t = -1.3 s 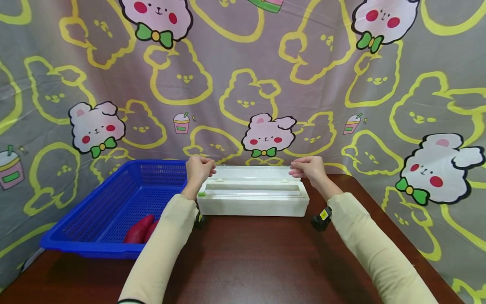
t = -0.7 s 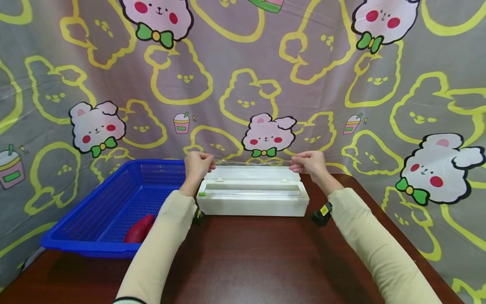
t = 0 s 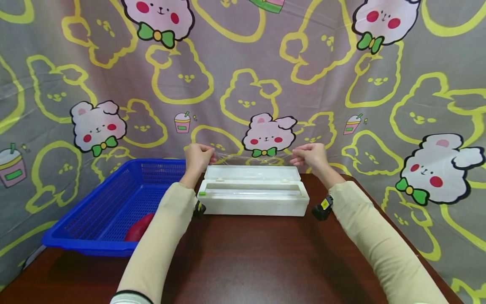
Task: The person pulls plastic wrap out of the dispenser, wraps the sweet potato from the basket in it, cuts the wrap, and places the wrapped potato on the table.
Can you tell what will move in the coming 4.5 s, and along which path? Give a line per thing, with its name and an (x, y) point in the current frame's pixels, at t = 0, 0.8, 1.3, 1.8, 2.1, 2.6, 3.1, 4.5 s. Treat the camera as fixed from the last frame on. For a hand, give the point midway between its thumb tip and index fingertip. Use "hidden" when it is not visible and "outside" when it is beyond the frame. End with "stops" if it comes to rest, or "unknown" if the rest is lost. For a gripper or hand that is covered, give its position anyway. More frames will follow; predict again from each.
clear plastic wrap sheet: (254, 171) (254, 167) (255, 165) (255, 162) (255, 161) (256, 159) (256, 156) (258, 162)
left hand: (213, 150) (216, 143) (215, 139) (214, 134) (214, 132) (213, 127) (211, 122) (207, 140)
right hand: (294, 151) (295, 144) (298, 140) (299, 136) (301, 133) (301, 128) (304, 124) (318, 135)

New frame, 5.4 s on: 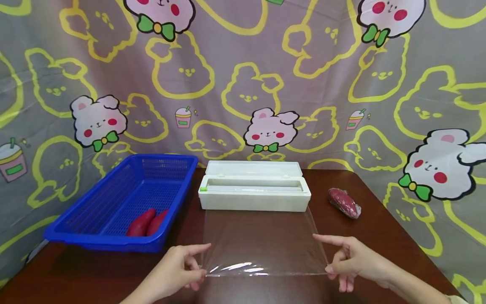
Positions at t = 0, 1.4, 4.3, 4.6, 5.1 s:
red sweet potato: (141, 224) (141, 224) (145, 213) (142, 207) (154, 192)
left hand: (209, 260) (214, 273) (139, 214) (139, 204) (151, 188)
right hand: (320, 253) (309, 271) stops

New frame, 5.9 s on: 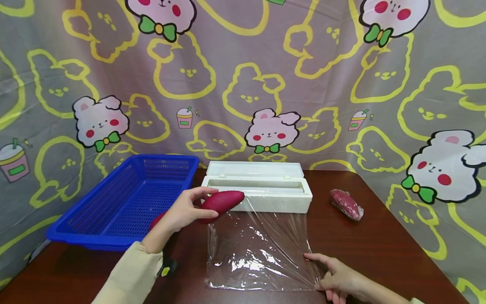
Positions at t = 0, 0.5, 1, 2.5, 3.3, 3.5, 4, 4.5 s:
clear plastic wrap sheet: (260, 245) (261, 247) (263, 237) (262, 240) (262, 230) (262, 230) (261, 227) (261, 223)
red sweet potato: (221, 203) (251, 230) (263, 251) (260, 257) (262, 250) (262, 249) (261, 245) (261, 236)
left hand: (217, 203) (249, 231) (260, 251) (213, 287) (219, 273) (220, 271) (216, 251) (222, 236)
right hand: (310, 273) (310, 274) (309, 274) (316, 282) (315, 265) (312, 264) (313, 247) (309, 233)

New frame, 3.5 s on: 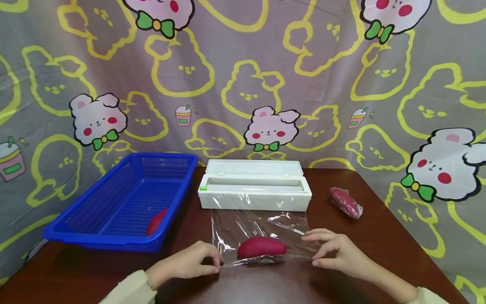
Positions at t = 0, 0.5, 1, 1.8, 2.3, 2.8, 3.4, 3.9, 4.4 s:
clear plastic wrap sheet: (261, 229) (260, 226) (260, 222) (260, 219) (258, 217) (260, 216) (258, 205) (257, 201) (257, 198)
red sweet potato: (261, 248) (260, 243) (260, 234) (259, 225) (258, 223) (260, 221) (256, 204) (257, 201) (257, 198)
left hand: (219, 271) (216, 251) (221, 235) (226, 234) (229, 227) (230, 226) (230, 202) (229, 198) (234, 194)
right hand: (312, 263) (312, 246) (308, 232) (295, 230) (294, 224) (295, 225) (290, 202) (283, 203) (279, 191)

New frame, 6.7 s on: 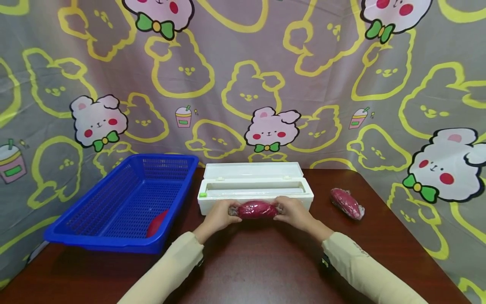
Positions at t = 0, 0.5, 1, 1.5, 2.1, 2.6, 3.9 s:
left hand: (241, 214) (224, 195) (212, 190) stops
right hand: (272, 214) (272, 216) (269, 217) (255, 205) (227, 187) (204, 188) (205, 195)

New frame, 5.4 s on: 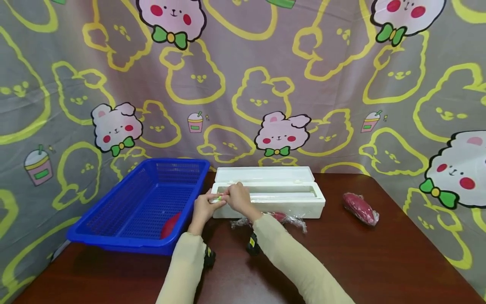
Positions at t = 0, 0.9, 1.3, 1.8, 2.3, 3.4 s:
green slide cutter: (220, 198) (243, 197) (263, 197) (291, 197) (296, 198) (316, 199)
right hand: (222, 199) (245, 199) (264, 199) (292, 199) (299, 200) (320, 199)

